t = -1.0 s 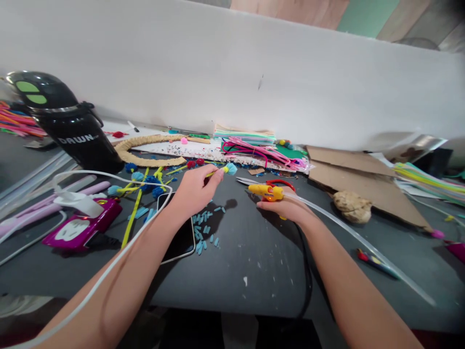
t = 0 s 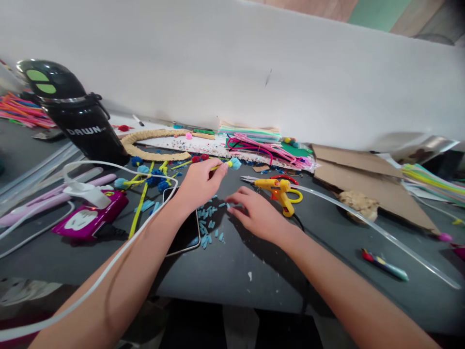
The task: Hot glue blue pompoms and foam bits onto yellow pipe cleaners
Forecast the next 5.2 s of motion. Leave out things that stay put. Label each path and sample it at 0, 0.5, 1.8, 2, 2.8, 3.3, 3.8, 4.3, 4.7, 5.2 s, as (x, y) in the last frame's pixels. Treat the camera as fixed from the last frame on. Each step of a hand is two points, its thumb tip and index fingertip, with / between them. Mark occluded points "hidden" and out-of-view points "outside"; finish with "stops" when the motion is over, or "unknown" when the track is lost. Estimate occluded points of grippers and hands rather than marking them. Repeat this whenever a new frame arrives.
yellow pipe cleaner with blue flower head: (232, 164) (234, 165) (245, 182) (247, 193) (248, 206) (247, 203) (246, 195) (250, 196) stops
small light blue foam bit: (229, 206) (241, 199) (260, 193) (261, 192) (253, 202) (253, 202) hidden hidden hidden hidden
left hand: (230, 166)/(226, 176) (230, 167)/(227, 177) (241, 182)/(234, 193) (243, 192)/(235, 202) (246, 203)/(234, 212) (244, 199)/(232, 209) (242, 194)/(234, 203) (244, 198)/(235, 206) (244, 199)/(238, 205) (246, 200)/(241, 207)
right hand: (233, 211)/(228, 208) (243, 204)/(236, 201) (264, 193)/(264, 193) (267, 193)/(265, 193) (263, 206)/(256, 203) (264, 207)/(256, 205) (265, 201)/(262, 200) (256, 204)/(255, 199) stops

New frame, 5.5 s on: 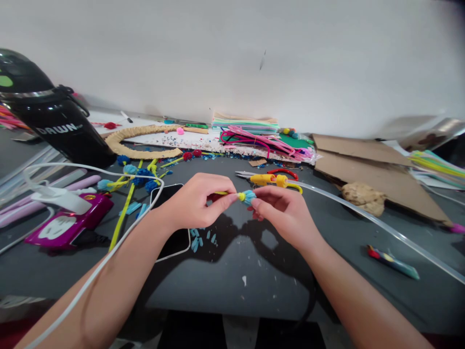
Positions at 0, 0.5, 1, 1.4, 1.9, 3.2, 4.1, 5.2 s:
yellow hot glue gun: (270, 180) (270, 180) (270, 180) (270, 180) (273, 185) (271, 181) (271, 182) (263, 187)
yellow pipe cleaner with blue flower head: (243, 196) (243, 197) (240, 190) (228, 172) (227, 170) (227, 173) (228, 173) (221, 160)
left hand: (235, 199)/(230, 207) (235, 199)/(228, 208) (233, 190)/(227, 199) (223, 175)/(217, 185) (223, 173)/(215, 184) (222, 177)/(222, 182) (224, 177)/(223, 182) (216, 163)/(217, 171)
right hand: (250, 202)/(251, 198) (250, 202)/(251, 199) (258, 199)/(255, 198) (269, 234)/(294, 242) (273, 201)/(288, 201) (262, 193)/(264, 199) (262, 193)/(264, 200) (258, 194)/(259, 191)

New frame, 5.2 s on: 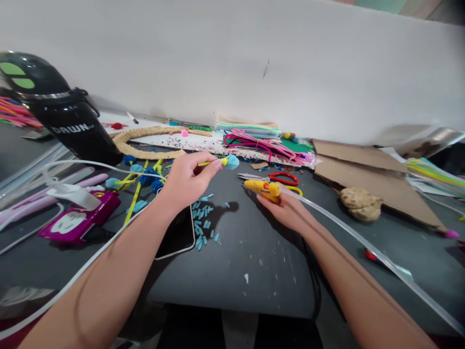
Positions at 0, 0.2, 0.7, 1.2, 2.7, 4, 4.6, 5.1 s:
yellow pipe cleaner with blue flower head: (227, 162) (225, 161) (225, 161) (228, 167) (229, 169) (235, 186) (237, 204) (235, 202)
left hand: (222, 165)/(222, 173) (220, 164)/(221, 171) (220, 163)/(220, 172) (224, 170)/(221, 179) (225, 170)/(223, 180) (231, 184)/(226, 192) (236, 202)/(226, 209) (235, 197)/(224, 207)
right hand: (260, 195)/(261, 193) (262, 199)/(274, 205) (277, 214)/(290, 209) (205, 225)/(209, 221) (232, 212)/(235, 214) (248, 201)/(246, 199) (250, 201)/(243, 200) (252, 204)/(242, 203)

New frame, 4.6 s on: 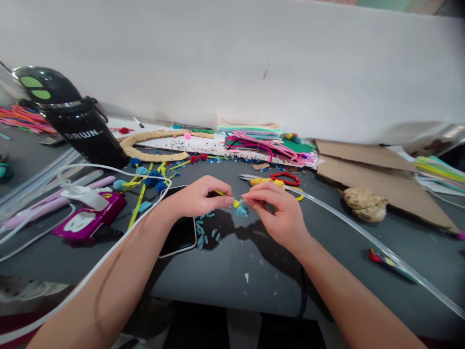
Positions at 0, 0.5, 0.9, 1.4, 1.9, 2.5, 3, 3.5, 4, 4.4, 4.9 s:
yellow pipe cleaner with blue flower head: (237, 205) (235, 202) (235, 196) (239, 195) (241, 198) (240, 196) stops
left hand: (236, 202)/(227, 209) (235, 197)/(225, 207) (234, 191)/(226, 201) (234, 197)/(233, 202) (235, 200)/(233, 206) (235, 197)/(233, 203) (234, 197)/(232, 203) (235, 198)/(234, 203) (233, 195)/(230, 201) (232, 193)/(234, 196) (234, 196)/(235, 199)
right hand: (250, 201)/(242, 200) (252, 204)/(241, 203) (254, 204)/(241, 201) (246, 200)/(242, 193) (244, 202)/(242, 197) (250, 197)/(243, 193) (244, 203)/(243, 193) (244, 202)/(243, 196) (251, 198)/(245, 191) (253, 192)/(246, 188) (246, 199)/(246, 191)

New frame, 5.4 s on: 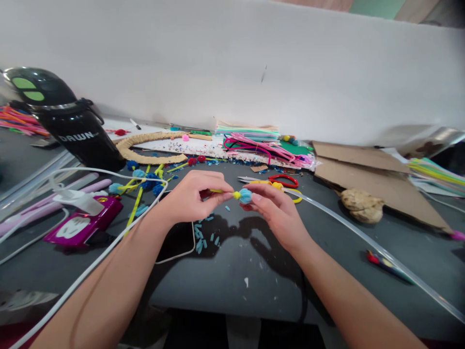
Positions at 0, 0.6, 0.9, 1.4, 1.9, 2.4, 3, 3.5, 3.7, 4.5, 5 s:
yellow pipe cleaner with blue flower head: (239, 195) (238, 197) (235, 203) (233, 191) (232, 189) (236, 192) (242, 195) (240, 195) (239, 193) (237, 195) (239, 197)
right hand: (253, 195)/(246, 188) (244, 207)/(244, 189) (238, 218)/(238, 187) (242, 207)/(240, 193) (245, 202)/(242, 197) (244, 207)/(245, 185) (246, 202)/(248, 191) (248, 201)/(247, 195) (245, 206)/(246, 182) (245, 209)/(241, 185) (247, 205)/(243, 193)

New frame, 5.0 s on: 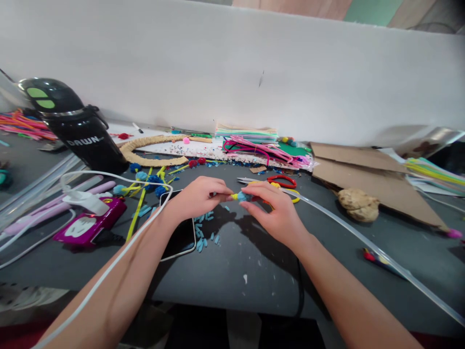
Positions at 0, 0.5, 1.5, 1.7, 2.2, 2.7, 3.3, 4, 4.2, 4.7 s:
left hand: (231, 197)/(235, 200) (230, 199)/(233, 204) (233, 201)/(231, 206) (233, 202)/(233, 206) (233, 203)/(233, 207) (233, 202)/(230, 209) (233, 204)/(230, 211) (234, 201)/(229, 209) (234, 202)/(229, 209) (234, 198)/(225, 209)

